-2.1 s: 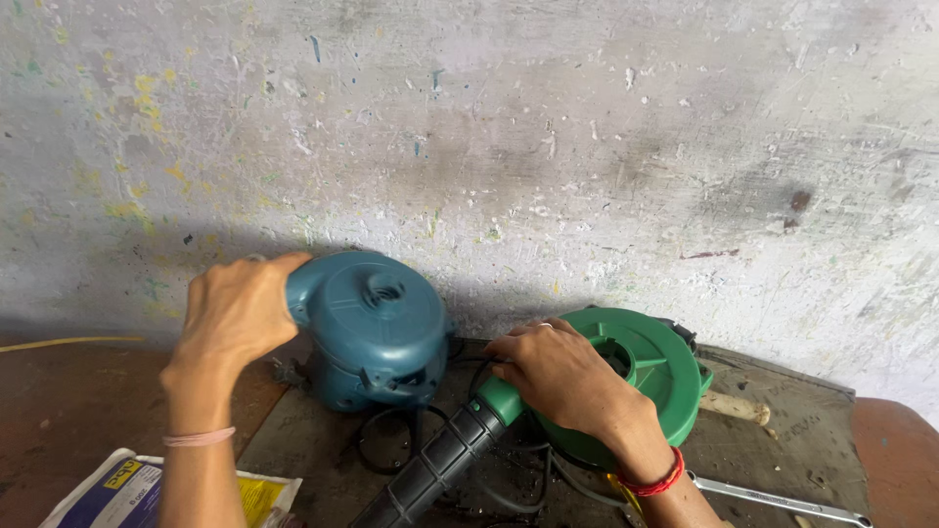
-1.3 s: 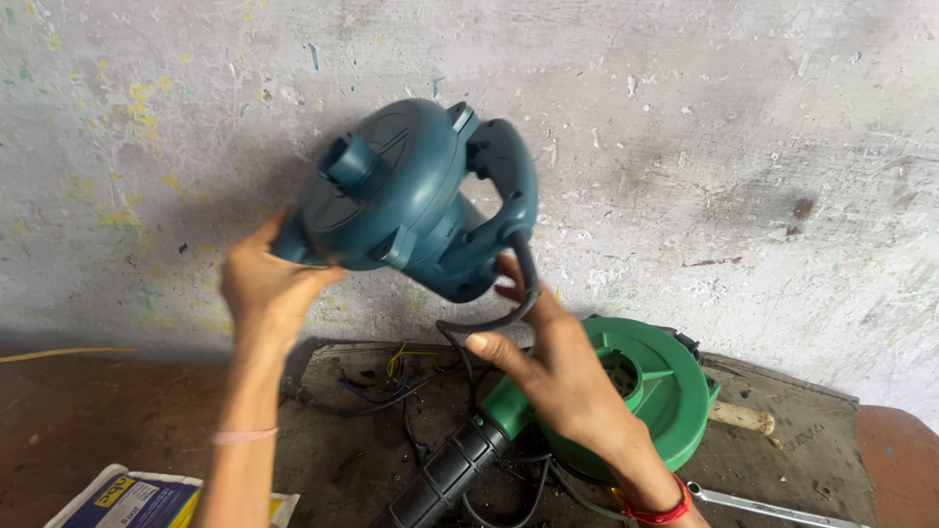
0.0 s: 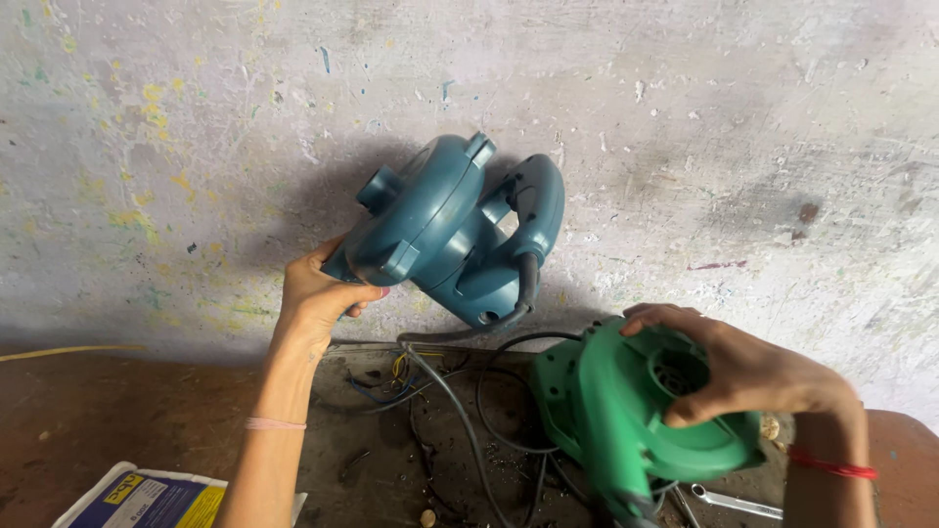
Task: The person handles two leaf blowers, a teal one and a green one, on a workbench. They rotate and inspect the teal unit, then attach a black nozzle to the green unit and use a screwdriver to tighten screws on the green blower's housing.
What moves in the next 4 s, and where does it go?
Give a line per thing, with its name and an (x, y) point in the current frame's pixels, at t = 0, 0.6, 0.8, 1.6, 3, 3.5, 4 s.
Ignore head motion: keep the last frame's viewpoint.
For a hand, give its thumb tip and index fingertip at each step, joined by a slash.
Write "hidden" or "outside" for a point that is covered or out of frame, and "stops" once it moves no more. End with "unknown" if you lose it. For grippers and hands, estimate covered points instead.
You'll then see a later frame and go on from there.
teal electric blower with power cord: (440, 232) (408, 226) (411, 219) (477, 246) (450, 362) stops
green electric blower with black nozzle: (650, 403) (730, 408) (730, 411) (739, 418) stops
left hand: (384, 291)/(368, 240) (346, 286)/(331, 238) (353, 284)/(337, 237) (434, 315)/(433, 312) (363, 390)/(343, 327) (362, 379)/(353, 275) (493, 432)/(503, 314)
right hand: (661, 435)/(620, 341) (775, 408)/(752, 350) (774, 408)/(740, 349) (486, 448)/(490, 443) (521, 382)/(526, 315) (531, 365)/(522, 339) (551, 363)/(533, 343)

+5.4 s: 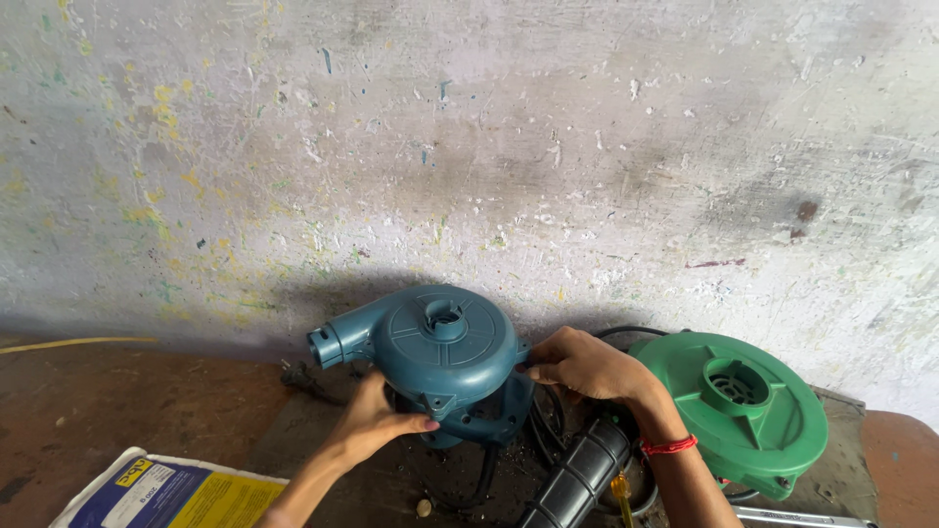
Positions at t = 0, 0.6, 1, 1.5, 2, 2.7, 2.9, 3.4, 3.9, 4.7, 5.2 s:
teal electric blower with power cord: (443, 359) (425, 341) (394, 300) (334, 292) (355, 306) (405, 297) (414, 298) (441, 307) (403, 301) (377, 294) (323, 316)
left hand: (442, 424)/(432, 368) (450, 380)/(433, 352) (430, 326)/(414, 314) (392, 306)/(371, 299) (400, 317)/(368, 305) (360, 317)/(407, 290) (359, 312)/(415, 292) (395, 315)/(440, 313) (350, 308)/(399, 291) (420, 322)/(400, 304) (319, 308)/(337, 297)
right hand: (525, 374)/(526, 373) (525, 340)/(506, 350) (514, 319)/(509, 317) (469, 391)/(438, 338) (506, 480)/(434, 450) (506, 418)/(507, 427) (500, 381)/(511, 390) (529, 309)/(534, 314) (536, 379)/(549, 375) (553, 290)/(537, 321) (423, 473)/(386, 452)

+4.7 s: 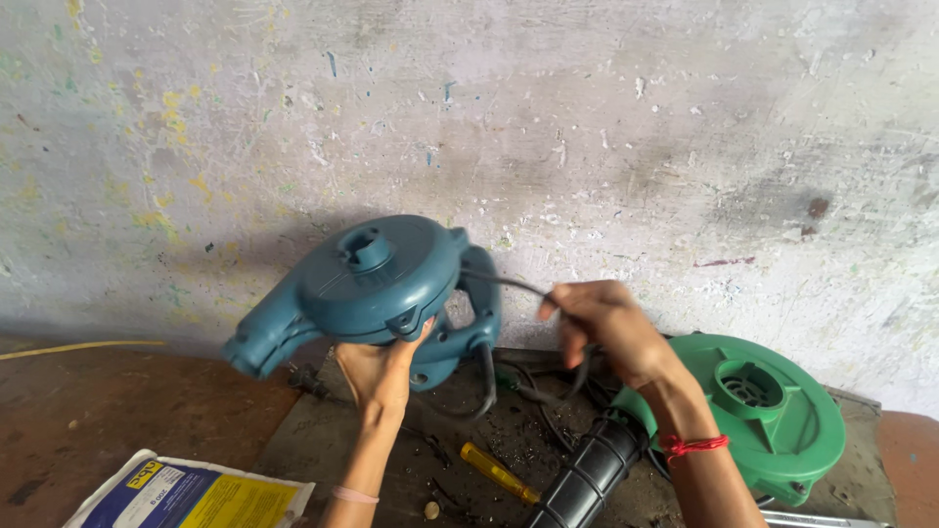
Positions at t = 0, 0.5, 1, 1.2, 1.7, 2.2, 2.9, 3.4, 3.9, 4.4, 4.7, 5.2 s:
teal electric blower with power cord: (384, 293) (331, 316) (384, 296) (407, 288) (437, 304) (454, 311) (439, 325) (423, 292) (305, 283) (240, 301) (252, 300) (245, 305)
left hand: (427, 321)/(407, 304) (327, 308)/(345, 298) (340, 305)/(395, 299) (356, 300)/(424, 301) (393, 315)/(437, 323) (407, 316)/(454, 325) (379, 327)/(412, 309) (443, 332)/(412, 300) (380, 313)/(332, 303) (319, 300)/(275, 300) (320, 303)/(286, 303) (325, 306)/(293, 304)
right hand: (562, 288)/(546, 320) (432, 472)/(395, 452) (478, 403)/(474, 393) (484, 368)/(485, 360) (513, 333)/(530, 335) (538, 333)/(549, 338) (551, 346)/(548, 314) (522, 305)/(531, 297) (507, 346)/(494, 329) (484, 479)/(485, 470) (450, 401)/(452, 308) (485, 396)/(472, 397)

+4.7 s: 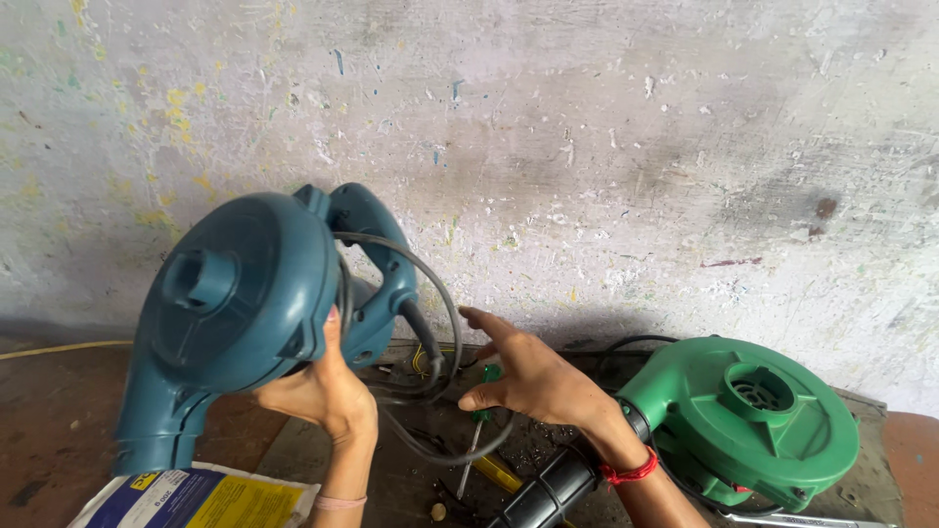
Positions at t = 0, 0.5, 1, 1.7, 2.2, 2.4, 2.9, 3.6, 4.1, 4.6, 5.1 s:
teal electric blower with power cord: (257, 301) (251, 305) (348, 296) (388, 283) (405, 304) (396, 305) (391, 301) (420, 291) (268, 295) (322, 284) (361, 273)
left hand: (325, 303)/(291, 303) (331, 306)/(298, 304) (315, 319)/(356, 297) (345, 312)/(416, 303) (363, 318)/(400, 320) (354, 318)/(394, 320) (331, 316)/(399, 314) (447, 339)/(410, 303) (314, 307)/(305, 302) (281, 320)/(349, 292) (332, 309)/(416, 288)
right hand: (456, 402)/(458, 308) (493, 397)/(479, 398) (446, 466)/(424, 436) (489, 329)/(503, 324) (530, 311)/(537, 266) (528, 313)/(531, 277) (571, 258)/(564, 268) (550, 273)/(552, 287) (445, 449)/(398, 437) (436, 382)/(470, 407) (475, 341)/(513, 357)

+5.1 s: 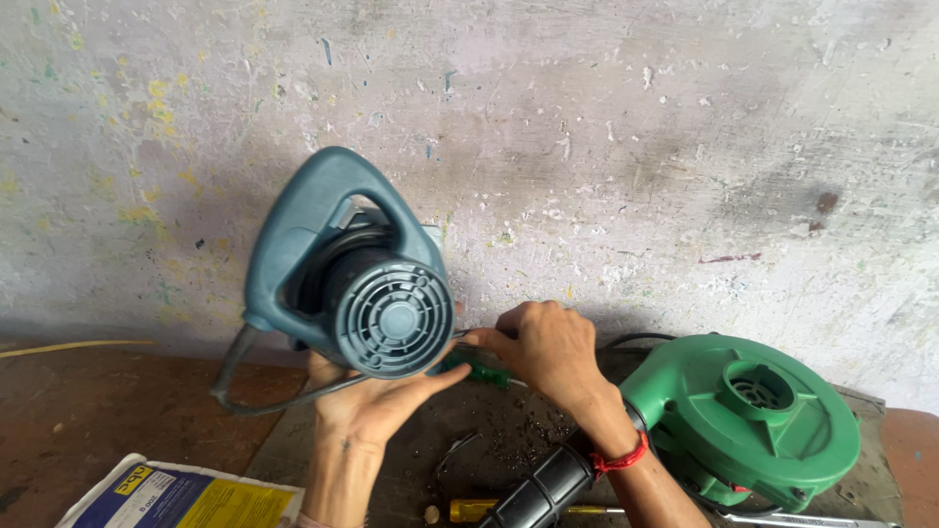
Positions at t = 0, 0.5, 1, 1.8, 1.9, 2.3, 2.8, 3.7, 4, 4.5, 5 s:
teal electric blower with power cord: (352, 271) (350, 281) (418, 314) (438, 296) (428, 295) (440, 316) (459, 345) stops
left hand: (321, 308)/(409, 286) (313, 324)/(421, 297) (364, 313)/(387, 304) (451, 340)/(416, 297) (443, 340)/(396, 297) (463, 348)/(419, 316) (491, 373)/(447, 347) (399, 337)/(407, 324) (394, 337)/(402, 322) (383, 331)/(402, 320) (401, 332)/(411, 325)
right hand: (470, 341)/(509, 357) (521, 346)/(525, 337) (551, 298)/(558, 288) (530, 318)/(522, 281) (511, 328)/(506, 271) (498, 350)/(513, 261) (498, 367)/(528, 290) (486, 341)/(523, 289) (493, 320)/(526, 289) (499, 314)/(525, 293) (502, 310)/(526, 293)

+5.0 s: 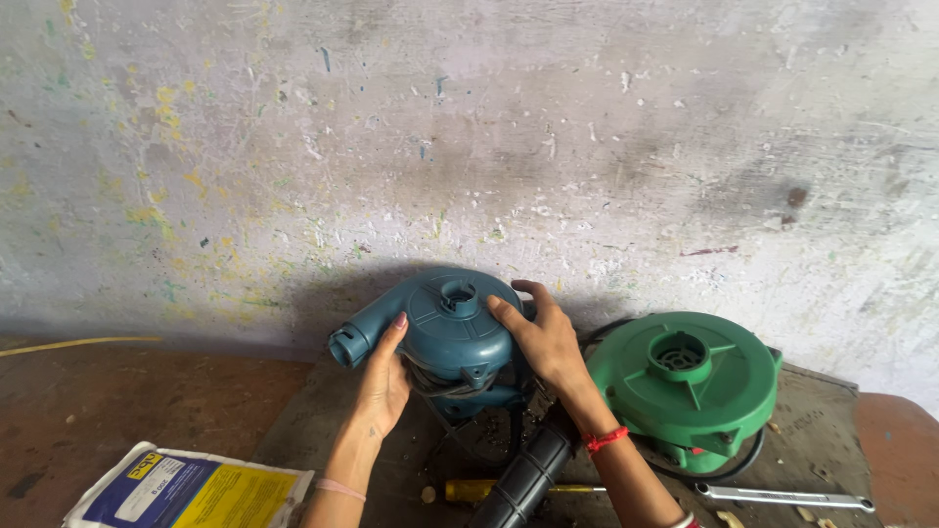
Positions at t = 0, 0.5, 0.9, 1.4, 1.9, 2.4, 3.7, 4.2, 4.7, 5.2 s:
teal electric blower with power cord: (455, 337) (452, 338) (431, 341) (230, 334) (138, 362) (144, 342) stops
left hand: (400, 325)/(409, 320) (393, 326)/(406, 322) (360, 326)/(376, 323) (147, 356)/(167, 348) (82, 390)/(158, 407) (122, 355)/(119, 370) (506, 322)/(487, 250) (503, 352)/(490, 274) (486, 334)/(476, 260) (513, 365)/(514, 279)
right hand: (494, 302)/(518, 287) (518, 299)/(530, 294) (506, 303)/(514, 296) (485, 321)/(488, 319) (474, 334)/(480, 326) (456, 351)/(466, 339) (508, 292)/(530, 235) (502, 308)/(526, 250) (503, 310)/(526, 252) (518, 300)/(526, 250)

